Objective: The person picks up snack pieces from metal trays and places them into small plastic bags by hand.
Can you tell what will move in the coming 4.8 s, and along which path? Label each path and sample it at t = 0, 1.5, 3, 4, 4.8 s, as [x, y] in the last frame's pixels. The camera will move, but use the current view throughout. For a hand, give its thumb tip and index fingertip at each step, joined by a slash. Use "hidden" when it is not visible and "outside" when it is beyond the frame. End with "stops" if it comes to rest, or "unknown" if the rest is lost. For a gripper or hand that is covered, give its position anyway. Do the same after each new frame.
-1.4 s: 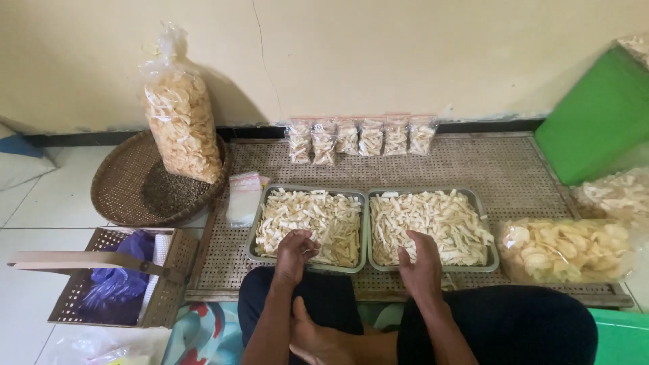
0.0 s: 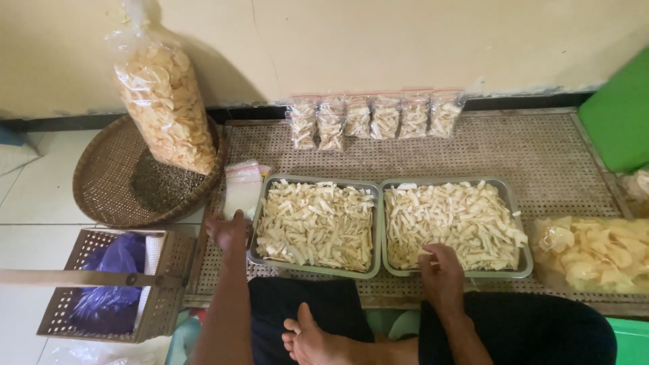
small clear zip bag: [241, 191] [242, 192] [363, 265] [369, 267] [376, 267]
left hand: [239, 212]/[219, 216] [224, 195]/[226, 202] [338, 250]/[342, 253] [380, 269]/[375, 280] [390, 274]/[393, 289]
right hand: [424, 256]/[423, 249] [407, 265]/[406, 260] [395, 260]/[391, 245] [386, 284]/[384, 285] [391, 279]/[385, 278]

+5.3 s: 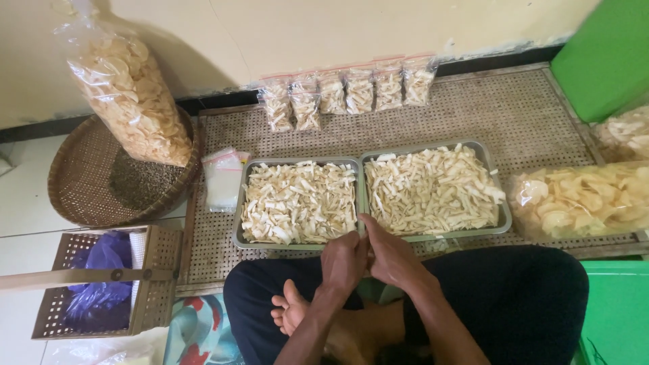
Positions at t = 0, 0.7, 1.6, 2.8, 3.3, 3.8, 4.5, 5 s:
small clear zip bag: [361, 231] [371, 229] [375, 205] [361, 198] [372, 196] [376, 204] [364, 199] [358, 204]
pale snack stick: hidden hidden hidden [403, 202] [387, 207] [387, 213] hidden hidden
left hand: [367, 241]/[357, 254] [372, 218]/[363, 225] [380, 213]/[375, 213] [359, 203]/[361, 201] [370, 204]/[371, 201] [371, 210]/[370, 205] [361, 209]/[363, 204] [355, 215]/[356, 210]
right hand: [373, 267]/[361, 216] [376, 248]/[373, 214] [387, 211]/[389, 217] [403, 201]/[404, 198] [390, 207]/[389, 210] [381, 218]/[387, 206] [385, 230]/[390, 222] [391, 221]/[391, 219]

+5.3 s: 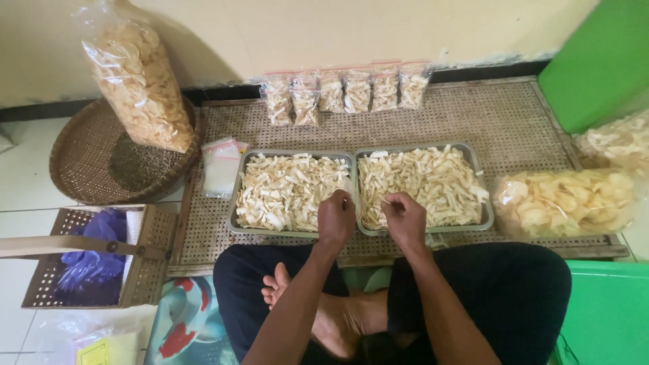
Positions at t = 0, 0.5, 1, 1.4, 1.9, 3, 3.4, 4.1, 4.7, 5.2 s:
small clear zip bag: [347, 191] [358, 196] [360, 201] [360, 205] [369, 184] [358, 161] [349, 161] [343, 170] [343, 180] [344, 184]
pale snack stick: [385, 201] [371, 213] [368, 218] [375, 220] hidden hidden hidden hidden hidden hidden
left hand: [349, 202]/[350, 200] [359, 210]/[360, 208] [357, 206]/[359, 205] [355, 206]/[357, 207] [362, 189]/[364, 186] [349, 155]/[352, 153] [345, 160]/[348, 157] [335, 171]/[338, 166] [334, 185]/[336, 184] [334, 191]/[336, 190]
right hand: [384, 202]/[385, 197] [375, 218]/[378, 218] [369, 214]/[369, 215] [368, 214]/[368, 216] [378, 194]/[385, 189] [366, 150]/[364, 150] [376, 158]/[378, 159] [376, 192]/[375, 181] [382, 202]/[380, 189] [388, 191]/[386, 188]

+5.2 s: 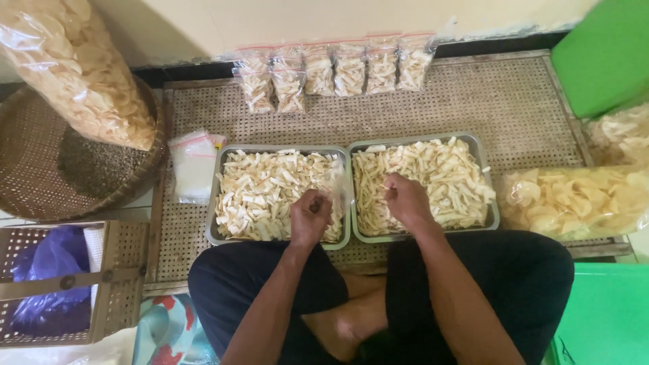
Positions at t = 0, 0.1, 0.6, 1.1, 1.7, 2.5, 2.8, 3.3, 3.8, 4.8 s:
small clear zip bag: [338, 191] [339, 190] [354, 170] [360, 181] [350, 193] [357, 197] [354, 188] [335, 192] [325, 194] [346, 191]
pale snack stick: [386, 189] [389, 186] [373, 177] [374, 190] [373, 198] [376, 203] [369, 197] hidden hidden hidden
left hand: [326, 199]/[329, 198] [329, 198]/[330, 196] [358, 178]/[359, 179] [370, 193]/[370, 191] [364, 201]/[365, 202] [364, 204]/[365, 200] [363, 198]/[363, 196] [328, 201]/[329, 197] [315, 201]/[318, 196] [337, 192]/[342, 191]
right hand: [386, 194]/[384, 190] [385, 189]/[387, 185] [377, 179]/[382, 172] [373, 195]/[373, 195] [369, 199]/[370, 195] [378, 205]/[378, 195] [368, 204]/[370, 197] [347, 193]/[351, 192] [383, 219]/[381, 198] [388, 180]/[391, 181]

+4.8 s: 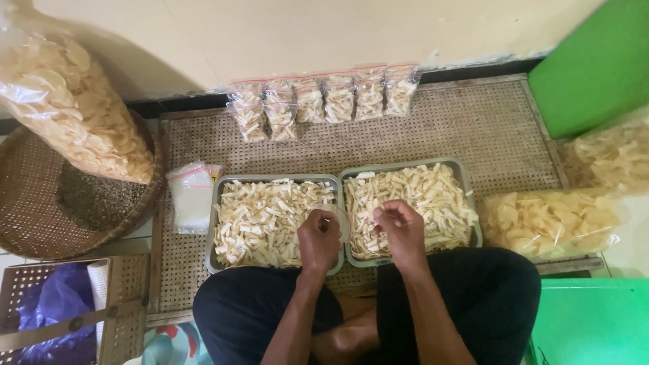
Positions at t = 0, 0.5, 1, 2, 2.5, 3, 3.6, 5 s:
small clear zip bag: [338, 220] [338, 219] [335, 217] [335, 219] [332, 220] [323, 223] [333, 220] [331, 220]
pale snack stick: [378, 212] [349, 227] [346, 222] hidden hidden hidden hidden hidden
pale snack stick: hidden hidden hidden hidden hidden [360, 219] [381, 215] [338, 236]
left hand: [329, 222]/[334, 219] [329, 220]/[333, 218] [336, 226]/[337, 225] [335, 223]/[336, 221] [323, 219]/[327, 214] [312, 227]/[317, 221] [323, 221]/[327, 217] [323, 223]/[327, 218]
right hand: [376, 211]/[379, 211] [349, 231]/[350, 226] [345, 233]/[344, 216] unknown

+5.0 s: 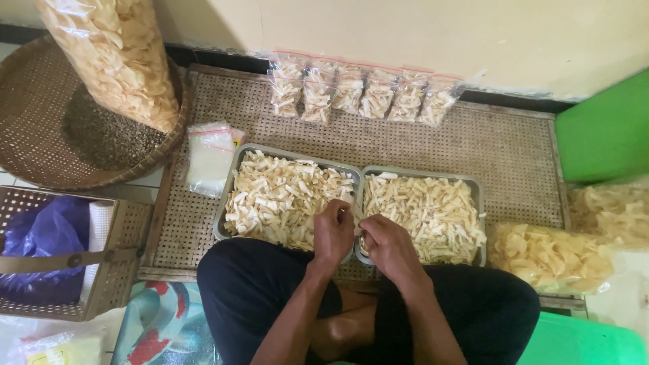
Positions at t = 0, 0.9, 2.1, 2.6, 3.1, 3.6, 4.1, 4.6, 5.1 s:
small clear zip bag: [354, 212] [355, 210] [348, 214] [340, 214] stops
pale snack stick: hidden hidden hidden hidden hidden [399, 227] [410, 217] [342, 212] [338, 213]
left hand: [346, 213]/[350, 210] [354, 216]/[358, 213] [369, 240]/[350, 186] [356, 221]/[345, 202] [349, 218]/[337, 199] [351, 221]/[339, 200] [353, 222]/[342, 200] stops
right hand: [366, 234]/[356, 228] [368, 219]/[365, 213] [357, 213]/[353, 210] [376, 212]/[379, 211] [370, 243]/[371, 233] [395, 228]/[399, 225] [407, 216]/[412, 208] [344, 213]/[347, 204] [341, 212]/[341, 208]

